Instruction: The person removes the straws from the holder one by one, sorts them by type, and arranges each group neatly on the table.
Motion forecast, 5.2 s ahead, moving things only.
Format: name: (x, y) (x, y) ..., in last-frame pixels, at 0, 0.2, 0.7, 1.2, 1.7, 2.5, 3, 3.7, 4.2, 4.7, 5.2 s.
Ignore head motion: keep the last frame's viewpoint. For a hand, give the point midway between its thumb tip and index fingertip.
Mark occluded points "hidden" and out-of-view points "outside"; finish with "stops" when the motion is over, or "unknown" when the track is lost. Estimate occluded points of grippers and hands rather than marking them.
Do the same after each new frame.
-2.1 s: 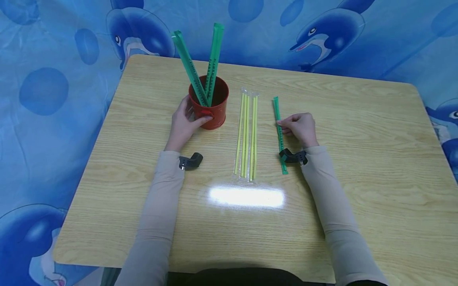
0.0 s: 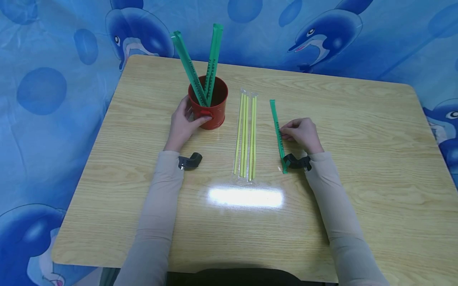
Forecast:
green wrapped straw: (214, 66) (214, 66) (214, 66) (214, 66) (214, 66) (214, 66) (214, 66) (213, 66) (217, 66) (223, 62) (228, 56)
right hand: (286, 129) (286, 130) (283, 119) (271, 103) (252, 89) (230, 71) (221, 66) (217, 65) (221, 62) (228, 56) (234, 49)

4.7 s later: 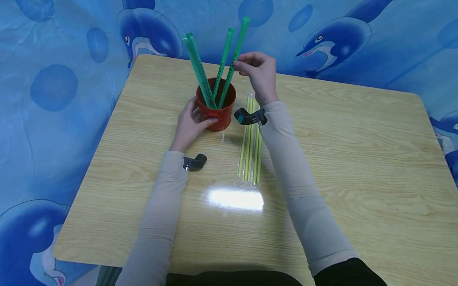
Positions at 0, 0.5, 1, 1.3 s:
green wrapped straw: (233, 64) (239, 59) (246, 51) (252, 47)
right hand: (239, 59) (245, 53) (252, 48) (259, 45)

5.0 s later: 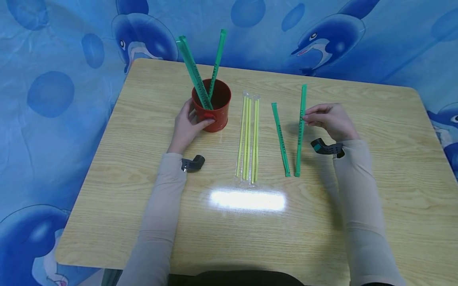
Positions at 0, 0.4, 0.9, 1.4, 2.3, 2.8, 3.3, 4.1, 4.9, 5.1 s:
green wrapped straw: (301, 130) (293, 136) (289, 139) (289, 140) (287, 141) (282, 138) stops
right hand: (307, 115) (297, 119) (292, 122) (290, 123) (290, 125) (292, 123) (289, 115) (269, 101) (241, 90) (231, 87)

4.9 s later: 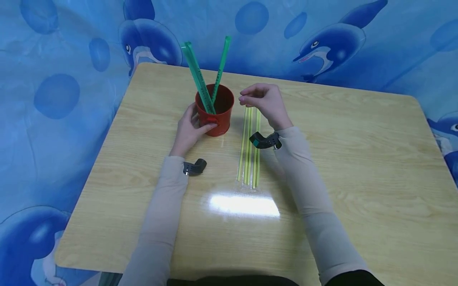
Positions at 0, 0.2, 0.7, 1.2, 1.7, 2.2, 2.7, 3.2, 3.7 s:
green wrapped straw: (201, 78) (201, 78) (201, 78) (201, 78) (199, 79) (201, 77) (204, 75) (219, 70) (232, 62)
right hand: (244, 95) (235, 92) (217, 85) (209, 81) (206, 84) (207, 84) (209, 82) (222, 72) (235, 64)

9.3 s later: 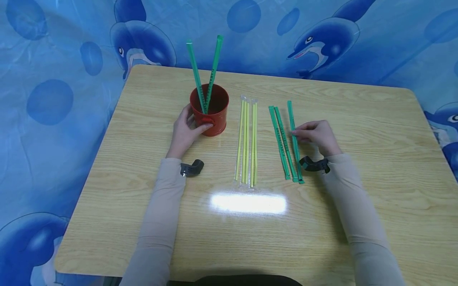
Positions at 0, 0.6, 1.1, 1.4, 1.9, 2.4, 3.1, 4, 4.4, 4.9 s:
right hand: (298, 130) (294, 133) (294, 134) (294, 134) (295, 133) (292, 125) (275, 110) (241, 89) (232, 83) (226, 75)

